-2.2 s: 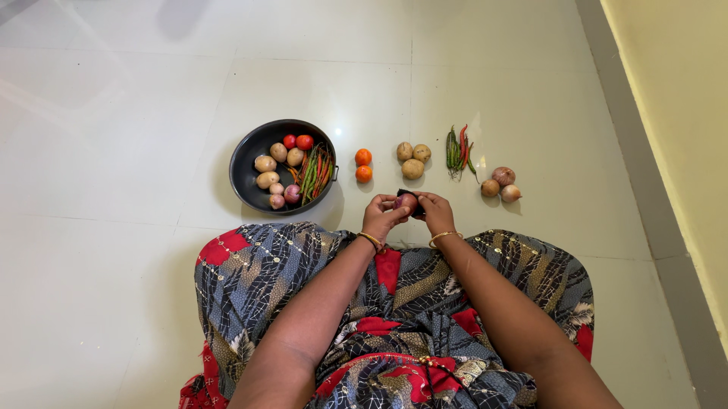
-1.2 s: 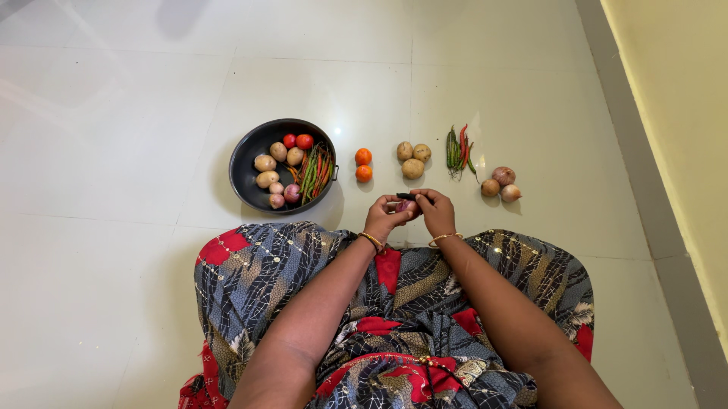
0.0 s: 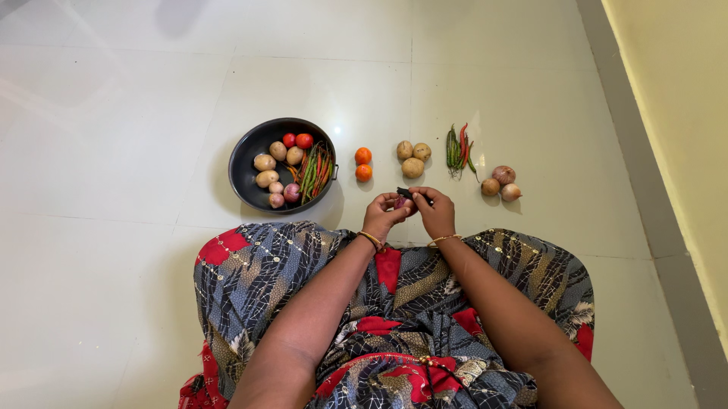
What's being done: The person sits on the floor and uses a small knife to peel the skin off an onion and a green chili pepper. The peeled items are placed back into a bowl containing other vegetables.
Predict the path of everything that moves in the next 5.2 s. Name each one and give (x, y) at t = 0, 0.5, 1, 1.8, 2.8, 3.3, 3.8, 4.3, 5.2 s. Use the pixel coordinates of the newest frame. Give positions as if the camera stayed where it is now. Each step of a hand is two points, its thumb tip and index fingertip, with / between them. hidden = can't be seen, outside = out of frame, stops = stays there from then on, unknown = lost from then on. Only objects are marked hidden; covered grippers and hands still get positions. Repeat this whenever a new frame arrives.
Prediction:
left hand: (407, 209)/(399, 196) (395, 200)/(395, 189) (400, 201)/(397, 188) (401, 201)/(395, 190) (409, 209)/(405, 197) (406, 206)/(401, 194) (397, 197)/(384, 192) (405, 205)/(397, 196) (403, 202)/(393, 194)

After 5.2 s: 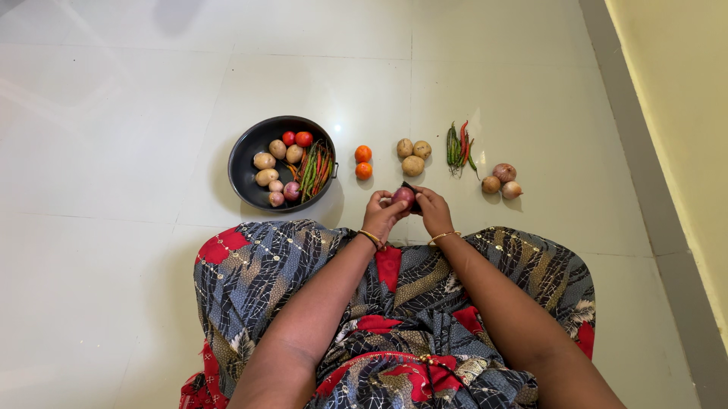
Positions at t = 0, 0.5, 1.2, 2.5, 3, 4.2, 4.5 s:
left hand: (403, 202)/(393, 194) (403, 201)/(390, 194) (400, 204)/(397, 194) (401, 199)/(392, 190) (407, 207)/(399, 195) (410, 211)/(406, 194) (411, 211)/(409, 195)

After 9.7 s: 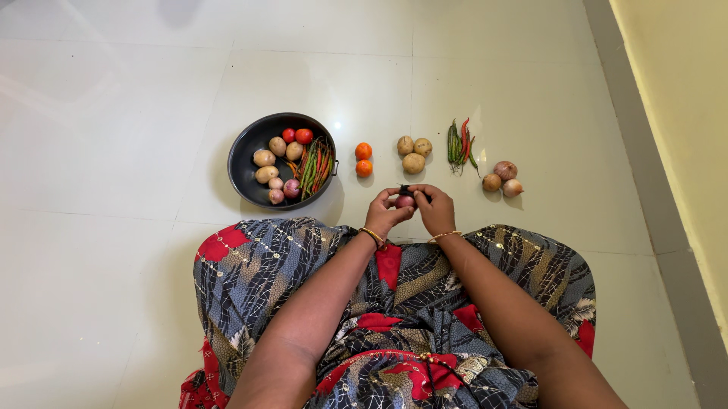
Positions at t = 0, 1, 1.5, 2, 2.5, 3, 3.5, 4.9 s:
red onion: (405, 203) (399, 193) (403, 195) (395, 193) stops
small black scrub pad: (408, 191) (424, 184) (424, 179) (401, 184) stops
left hand: (412, 210)/(404, 191) (401, 198)/(392, 184) (405, 201)/(398, 186) (396, 193)/(390, 182) (399, 197)/(395, 185) (394, 191)/(387, 182) (395, 192)/(387, 183) (400, 195)/(394, 183)
right hand: (417, 193)/(412, 190) (430, 189)/(426, 182) (436, 182)/(436, 173) (411, 196)/(405, 182) stops

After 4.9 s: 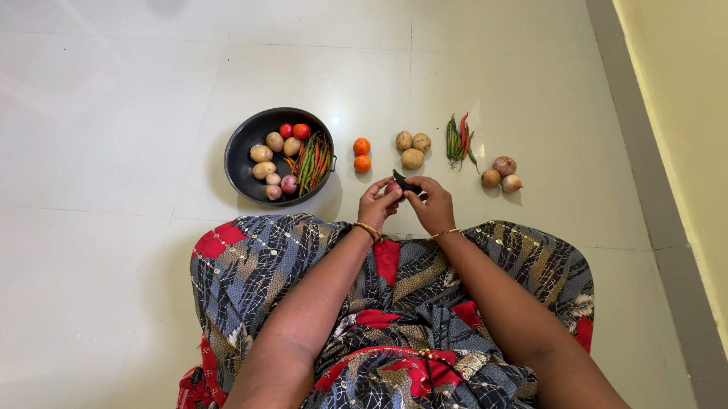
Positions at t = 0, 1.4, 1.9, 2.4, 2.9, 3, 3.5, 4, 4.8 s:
small black scrub pad: (404, 182) (404, 182) (406, 190) (403, 182) (416, 193) (414, 196) (401, 187) (406, 185) (400, 185)
left hand: (399, 191)/(393, 179) (400, 192)/(396, 182) (393, 189)/(384, 183) (397, 190)/(394, 184) (401, 192)/(398, 184) (398, 190)/(393, 183) (395, 188)/(386, 184) (406, 198)/(404, 189) (393, 188)/(381, 184)
right hand: (406, 192)/(408, 181) (410, 191)/(409, 183) (409, 192)/(409, 188) (408, 190)/(409, 183) (420, 186)/(416, 187) (416, 187)/(413, 188) (403, 196)/(405, 189) (418, 185)/(413, 182) (404, 196)/(404, 186)

